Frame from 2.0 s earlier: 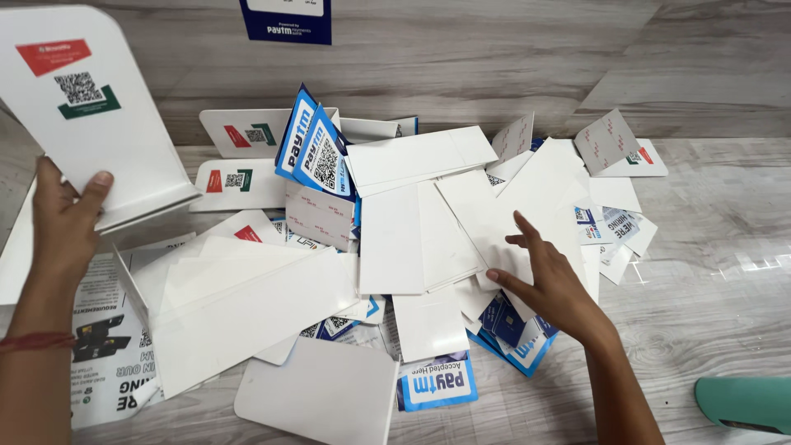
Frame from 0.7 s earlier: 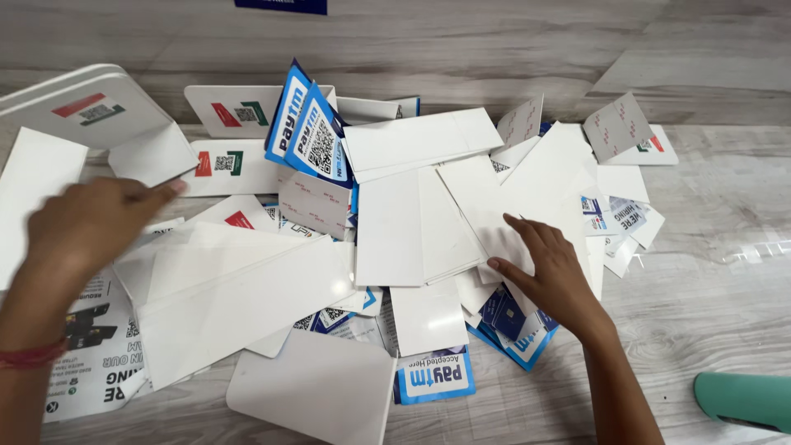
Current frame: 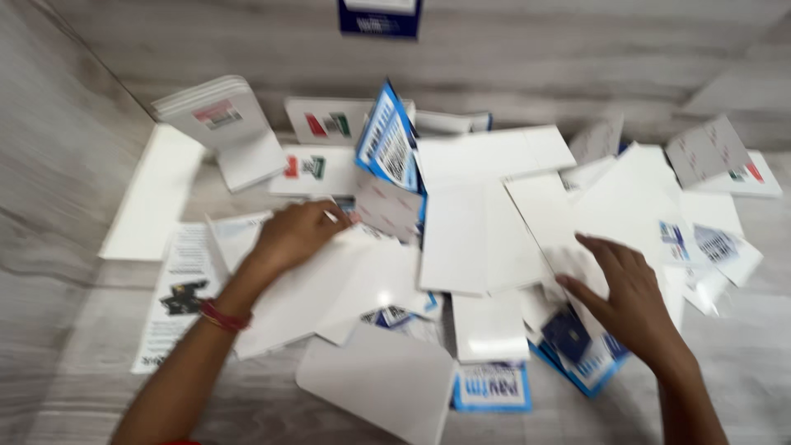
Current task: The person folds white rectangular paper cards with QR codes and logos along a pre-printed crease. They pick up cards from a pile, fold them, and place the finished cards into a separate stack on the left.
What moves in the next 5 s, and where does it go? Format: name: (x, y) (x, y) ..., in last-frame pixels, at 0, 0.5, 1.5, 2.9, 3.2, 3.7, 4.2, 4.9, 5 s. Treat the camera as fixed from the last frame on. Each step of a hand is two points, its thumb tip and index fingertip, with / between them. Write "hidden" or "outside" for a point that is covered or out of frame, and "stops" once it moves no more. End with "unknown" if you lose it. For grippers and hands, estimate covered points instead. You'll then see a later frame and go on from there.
bunch of long white cards: (476, 237) (476, 237) (476, 237) (476, 237) (476, 237) (476, 237) (476, 237) (485, 222) (486, 223)
left hand: (346, 223)/(333, 223) (356, 237)/(337, 240) (433, 247)/(420, 243) (465, 292)/(467, 242) (455, 293)/(460, 241) (456, 299)/(465, 251) (470, 290)/(473, 243) (477, 295)/(474, 245) (475, 298)/(476, 246)
right hand: (559, 282)/(578, 238) (562, 283)/(585, 241) (552, 248)/(588, 230) (530, 260)/(568, 226) (518, 258)/(553, 227) (521, 265)/(556, 232) (521, 268)/(552, 229) (503, 289)/(499, 258) (513, 286)/(504, 260)

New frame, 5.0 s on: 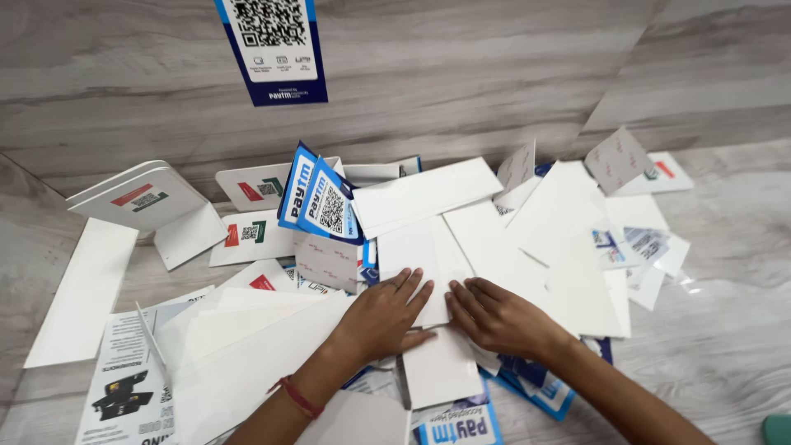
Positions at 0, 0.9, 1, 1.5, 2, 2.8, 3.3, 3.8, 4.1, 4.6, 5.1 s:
bunch of long white cards: (423, 262) (435, 274) (440, 267) (472, 280) (448, 247) (433, 246) (442, 246) (445, 238) (460, 248) (452, 248) (450, 248)
left hand: (431, 337)/(425, 283) (418, 329)/(431, 311) (429, 331)/(439, 312) (413, 279)/(400, 233) (397, 260)/(365, 206) (392, 247)/(367, 201) (393, 248)/(370, 204) (400, 254)/(380, 214) (400, 252)/(384, 223) (394, 236)/(381, 223) (390, 233)/(382, 227)
right hand: (466, 318)/(453, 294) (468, 277)/(475, 259) (458, 279)/(471, 259) (507, 290)/(509, 271) (524, 256)/(524, 240) (509, 244)/(482, 224) (497, 246)/(473, 217) (469, 261)/(465, 227) stops

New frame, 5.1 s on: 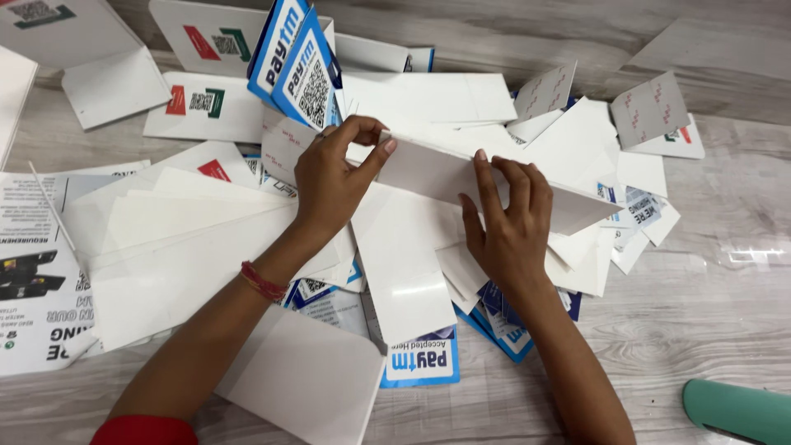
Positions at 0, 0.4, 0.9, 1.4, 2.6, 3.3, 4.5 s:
bunch of long white cards: (476, 179) (479, 180) (469, 176) (457, 172) (445, 175) stops
left hand: (390, 144)/(380, 136) (391, 141)/(382, 132) (394, 145)/(383, 130) (384, 157)/(372, 142) (391, 171)/(367, 139) (390, 169)/(366, 136) (385, 160)/(365, 130)
right hand: (465, 198)/(479, 158) (465, 196)/(479, 156) (471, 191)/(477, 156) (521, 196)/(546, 154) (515, 202)/(529, 182) (508, 194)/(523, 162) (505, 199)/(530, 190)

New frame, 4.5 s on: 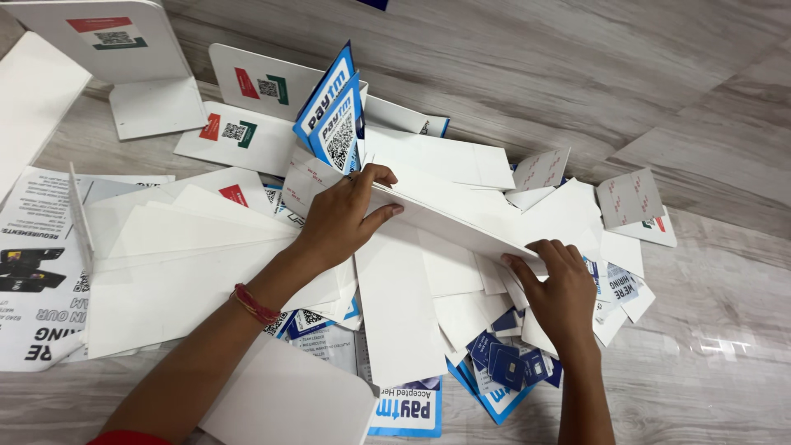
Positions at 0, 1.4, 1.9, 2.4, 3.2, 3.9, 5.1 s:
bunch of long white cards: (451, 227) (449, 241) (452, 242) (188, 178) outside (10, 137) (10, 137)
left hand: (400, 209)/(386, 180) (401, 243)/(396, 212) (404, 245)/(400, 228) (115, 227)/(111, 208) outside (179, 165)/(161, 131) (416, 185)/(406, 131)
right hand: (506, 260)/(528, 255) (497, 272)/(524, 251) (502, 259)/(529, 241) (510, 255)/(547, 229) (494, 268)/(518, 246) (445, 268)/(459, 241) (474, 232)/(498, 202)

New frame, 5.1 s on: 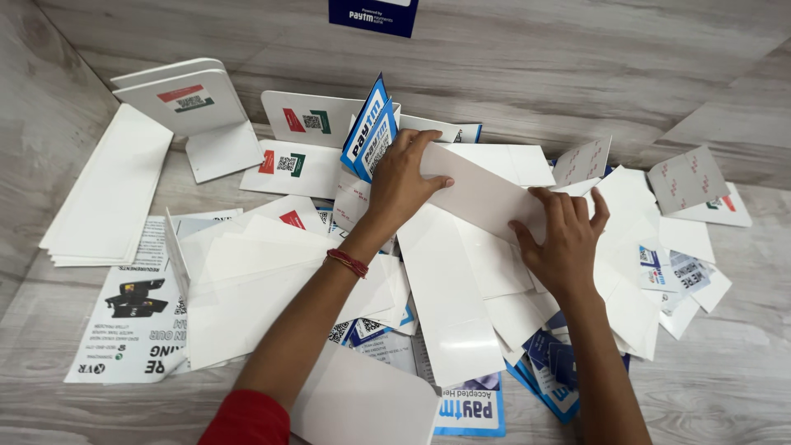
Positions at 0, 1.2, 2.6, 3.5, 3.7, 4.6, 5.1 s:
second bunch of long white cards: (484, 193) (526, 192) (513, 239) (505, 234) (488, 189) (486, 198) (504, 220)
left hand: (451, 184)/(436, 133) (456, 209)/(443, 149) (491, 247)/(465, 176) (465, 221)/(460, 212) (444, 197)/(439, 194) (428, 189)/(431, 189) (464, 219)/(460, 217)
right hand: (513, 223)/(534, 191) (597, 218)/(599, 198) (541, 250)/(549, 231) (544, 244)/(570, 225) (604, 229)/(619, 210) (538, 266)/(563, 191) (500, 239)/(528, 185)

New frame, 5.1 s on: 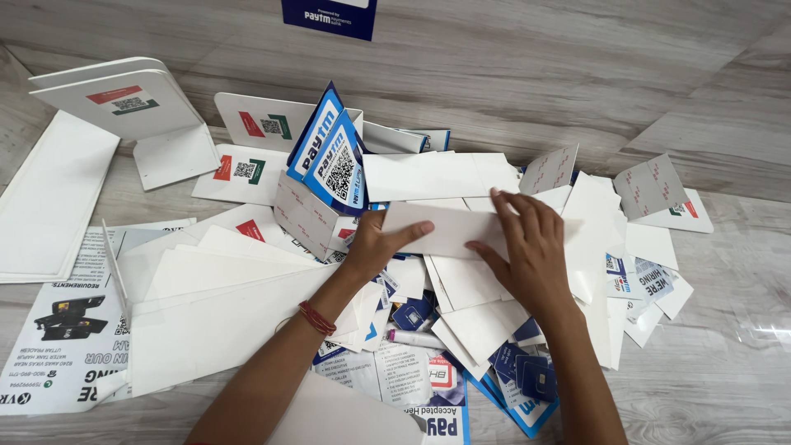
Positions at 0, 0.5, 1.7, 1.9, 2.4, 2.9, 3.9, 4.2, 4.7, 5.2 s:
nested white QR code stands: (136, 114) (136, 114) (136, 114) (136, 114) (136, 114) (136, 114) (129, 98) (117, 88) (107, 85) (115, 103)
second bunch of long white cards: (470, 231) (438, 245) (1, 212) (27, 195) (48, 175) (28, 172) (13, 182) stops
left hand: (430, 229)/(427, 226) (400, 262)/(396, 246) outside outside (95, 220)/outside (72, 210)/(25, 189) (192, 97)/(28, 91) (170, 90)/(23, 73) (183, 93)/(69, 81) (235, 127)/(240, 90)
right hand: (467, 250)/(493, 195) (479, 247)/(531, 191) (463, 245)/(468, 212) (444, 255)/(450, 231) (443, 257)/(447, 242) stops

